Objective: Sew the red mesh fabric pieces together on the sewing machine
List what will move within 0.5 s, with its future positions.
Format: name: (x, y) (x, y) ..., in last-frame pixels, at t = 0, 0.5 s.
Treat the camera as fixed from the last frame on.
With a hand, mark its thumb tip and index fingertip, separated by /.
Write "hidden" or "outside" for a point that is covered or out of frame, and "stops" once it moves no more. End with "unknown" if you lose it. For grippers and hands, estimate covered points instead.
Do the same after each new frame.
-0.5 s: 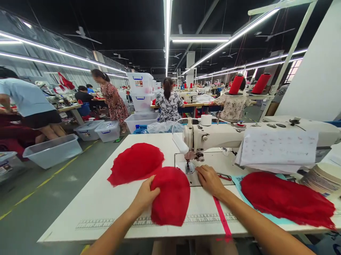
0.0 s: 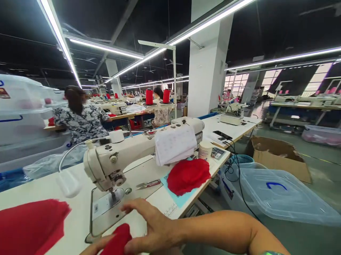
red mesh fabric piece: (117, 242) (173, 217)
right hand: outside/(118, 208) (190, 210)/(181, 205)

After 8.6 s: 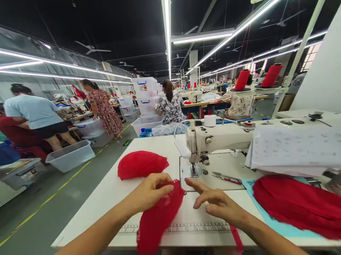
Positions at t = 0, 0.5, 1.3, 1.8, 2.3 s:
red mesh fabric piece with lace edge: (160, 212) (175, 208) (173, 187) (175, 176) (175, 175)
left hand: (175, 188)/(171, 195) (182, 175)/(179, 179) (195, 188)/(189, 166) (193, 186)/(194, 165) (191, 184)/(197, 180)
right hand: (202, 211)/(192, 212) (200, 195)/(195, 205) (202, 186)/(198, 190) (200, 182)/(197, 187) (205, 178)/(201, 182)

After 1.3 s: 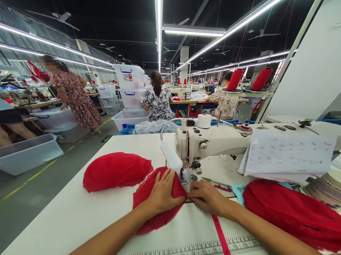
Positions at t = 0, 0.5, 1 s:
red mesh fabric piece with lace edge: (158, 200) (161, 186) (160, 184)
left hand: (183, 199)/(176, 172) (181, 196)/(183, 171) (179, 195)/(185, 190)
right hand: (192, 196)/(186, 202) (189, 193)/(186, 198) (195, 188)/(190, 192)

